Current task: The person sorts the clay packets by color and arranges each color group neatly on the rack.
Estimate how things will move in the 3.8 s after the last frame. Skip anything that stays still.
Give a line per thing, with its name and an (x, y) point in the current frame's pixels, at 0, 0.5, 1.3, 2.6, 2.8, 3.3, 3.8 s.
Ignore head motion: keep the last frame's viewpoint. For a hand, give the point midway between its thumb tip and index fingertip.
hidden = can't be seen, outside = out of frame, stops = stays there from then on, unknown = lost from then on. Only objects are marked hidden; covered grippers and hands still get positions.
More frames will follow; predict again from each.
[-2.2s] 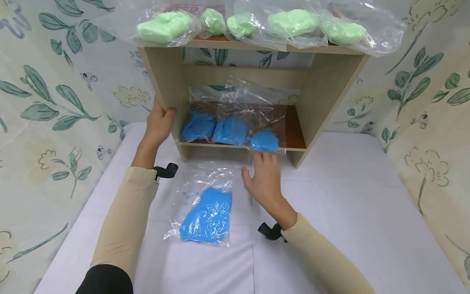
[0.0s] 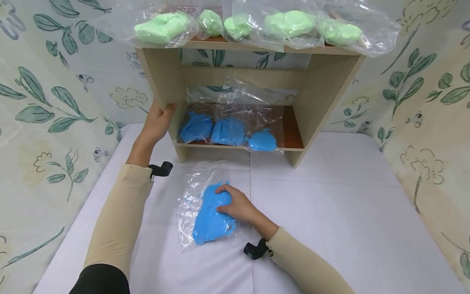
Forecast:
large blue clay packet in clear plastic: (213, 215) (228, 212) (276, 167) (282, 132) (279, 133) (283, 132) (285, 131)
right hand: (219, 202) (231, 202) (282, 163) (294, 113) (292, 115) (274, 124) (270, 129)

